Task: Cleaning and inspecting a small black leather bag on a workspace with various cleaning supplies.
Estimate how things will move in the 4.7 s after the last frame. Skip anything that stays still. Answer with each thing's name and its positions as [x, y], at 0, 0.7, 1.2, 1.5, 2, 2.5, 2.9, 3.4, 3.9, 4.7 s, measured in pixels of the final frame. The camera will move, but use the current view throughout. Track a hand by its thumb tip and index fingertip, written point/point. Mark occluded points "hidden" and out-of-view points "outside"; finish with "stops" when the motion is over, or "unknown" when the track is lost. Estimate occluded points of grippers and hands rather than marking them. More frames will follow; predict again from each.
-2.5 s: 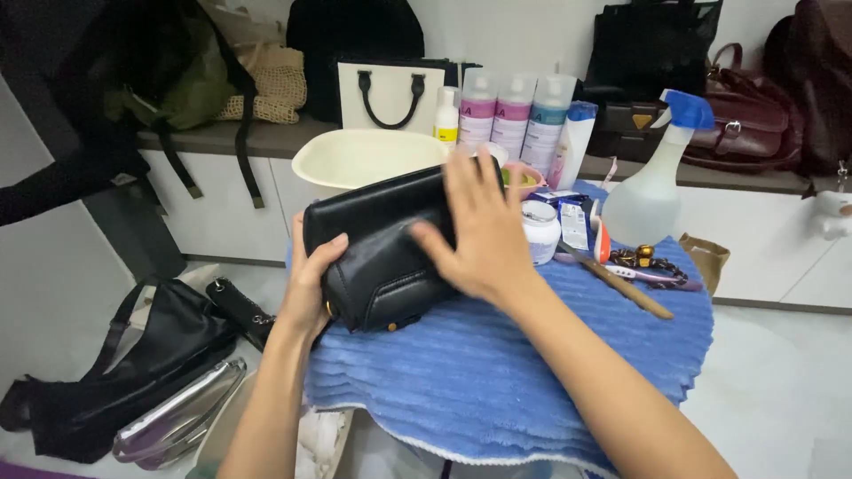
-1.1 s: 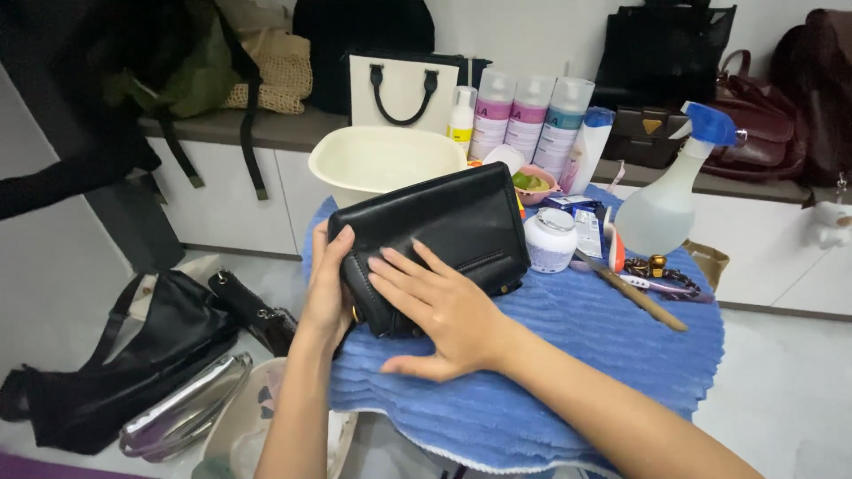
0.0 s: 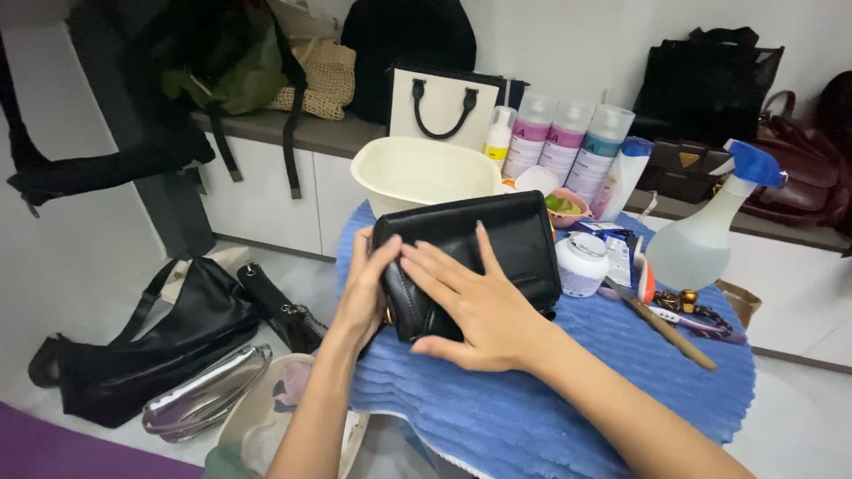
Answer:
left hand: [400, 234]/[394, 232] [383, 229]/[387, 237] [380, 228]/[388, 239] [378, 229]/[387, 236] [379, 228]/[386, 235] [378, 229]/[385, 238] [377, 229]/[383, 239] [377, 229]/[382, 237] [377, 227]/[386, 237] [380, 228]/[383, 249]
right hand: [411, 354]/[401, 264] [408, 284]/[426, 206] [439, 241]/[473, 191] [426, 267]/[439, 214] [479, 235]/[514, 213] [468, 270]/[508, 241] [457, 285]/[509, 260] [513, 289]/[551, 255] [548, 314]/[556, 242] [483, 341]/[503, 270]

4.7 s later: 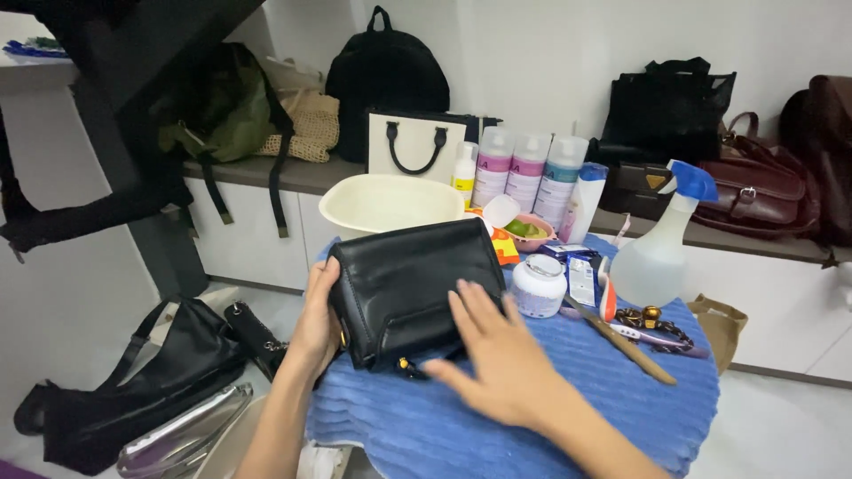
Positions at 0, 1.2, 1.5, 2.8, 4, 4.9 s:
small black leather handbag: [418, 290] [418, 290] [415, 294] [493, 264] [416, 343] [420, 326]
left hand: [331, 260]/[336, 280] [326, 265]/[334, 280] [315, 254]/[342, 264] [510, 259]/[481, 188] [505, 313]/[483, 294] [453, 268]/[472, 254]
right hand: [426, 365]/[450, 295] [353, 444]/[333, 360] [335, 320]/[332, 250] [556, 320]/[553, 254] [531, 254]/[494, 258] [541, 279]/[552, 269]

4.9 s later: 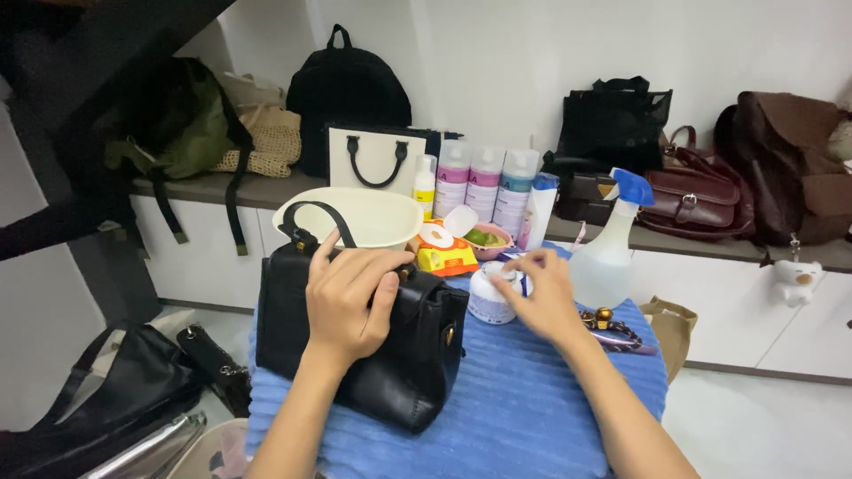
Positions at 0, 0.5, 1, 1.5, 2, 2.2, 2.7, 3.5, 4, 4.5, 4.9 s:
small black leather handbag: [362, 333] [356, 336] [351, 338] [351, 336] [354, 335] [356, 338] [363, 341] [356, 338] [363, 350] [362, 382] [365, 365]
left hand: [394, 273]/[415, 259] [384, 272]/[408, 261] [385, 275]/[407, 262] [384, 278]/[406, 265] [385, 277]/[407, 264] [387, 277]/[407, 264] [427, 292]/[428, 274] [487, 304]/[468, 302] [498, 339]/[475, 314] [556, 346]/[446, 348] [543, 332]/[445, 313]
right hand: [493, 284]/[504, 274] [436, 379]/[429, 314] [427, 385]/[415, 327] [428, 387]/[416, 327] [422, 413]/[416, 351] [413, 445]/[413, 377] [490, 360]/[475, 313] [515, 352]/[503, 323] [514, 332]/[504, 318] [496, 328]/[487, 326] [495, 329]/[487, 333]

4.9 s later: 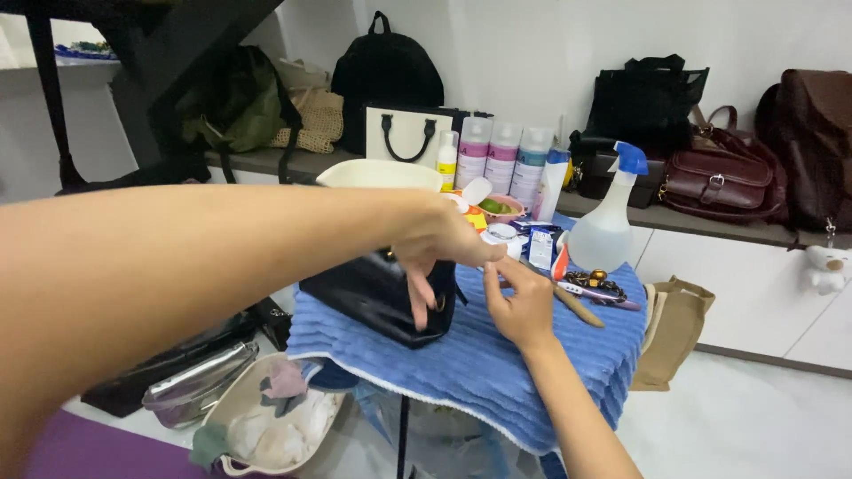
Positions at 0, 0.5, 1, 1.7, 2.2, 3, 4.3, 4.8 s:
small black leather handbag: [379, 282] [379, 274] [357, 262] [347, 251] [355, 264] [363, 250] [354, 244] [363, 249]
left hand: [517, 259]/[448, 252] [460, 236]/[440, 234] [416, 118]/[385, 215] [383, 101]/[401, 230] [384, 108]/[413, 229] [399, 102]/[423, 199] [393, 98]/[433, 204] [403, 114]/[418, 192]
right hand: [485, 264]/[480, 267] [489, 273]/[487, 240] [361, 312]/[382, 207] [383, 289]/[407, 198] [418, 283]/[440, 186] [425, 280]/[421, 206] [359, 279]/[394, 197] [391, 311]/[405, 239]

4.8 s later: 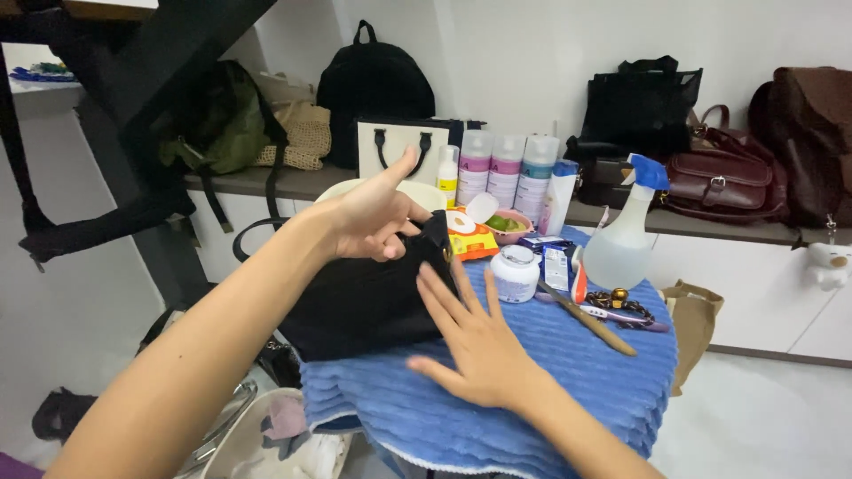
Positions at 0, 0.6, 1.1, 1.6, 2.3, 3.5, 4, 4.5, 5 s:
small black leather handbag: [370, 293] [370, 300] [374, 281] [376, 282] [376, 286] [367, 277] [353, 275] [355, 273] [364, 274]
left hand: [411, 142]/[425, 222] [444, 196]/[437, 272] [409, 160]/[435, 237] [402, 159]/[435, 238] [421, 182]/[450, 248] [362, 142]/[418, 224] [348, 140]/[407, 216] [345, 141]/[407, 215] [356, 143]/[420, 218]
right hand: [407, 363]/[417, 279] [505, 274]/[517, 265] [501, 269]/[519, 270] [504, 263]/[517, 265] [509, 277]/[528, 256] [408, 352]/[418, 268] [361, 375]/[365, 268] [388, 379]/[385, 290] [392, 344]/[399, 252]

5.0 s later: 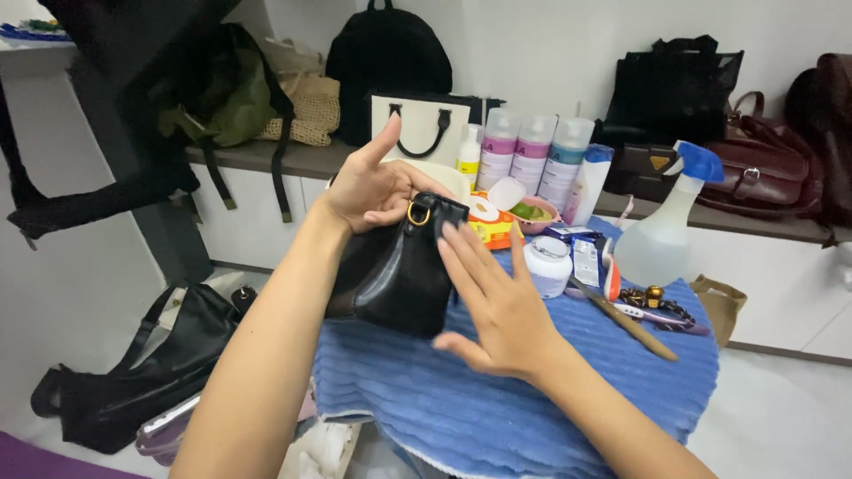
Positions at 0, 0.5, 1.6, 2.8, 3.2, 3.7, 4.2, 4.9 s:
small black leather handbag: [393, 266] [391, 273] [401, 292] [463, 230] [456, 251] [454, 256] [461, 255] [462, 255]
left hand: [390, 116]/[456, 205] [439, 137]/[479, 227] [507, 189]/[506, 281] [447, 56]/[463, 134] [387, 121]/[426, 164] [392, 136]/[419, 154] [401, 137]/[431, 153] [405, 133]/[434, 155]
right hand: [428, 349]/[437, 244] [421, 391]/[435, 275] [464, 415]/[451, 317] [506, 310]/[553, 213] [452, 293]/[478, 215] [437, 264]/[456, 180] [480, 260]/[512, 180] [475, 242]/[484, 186]

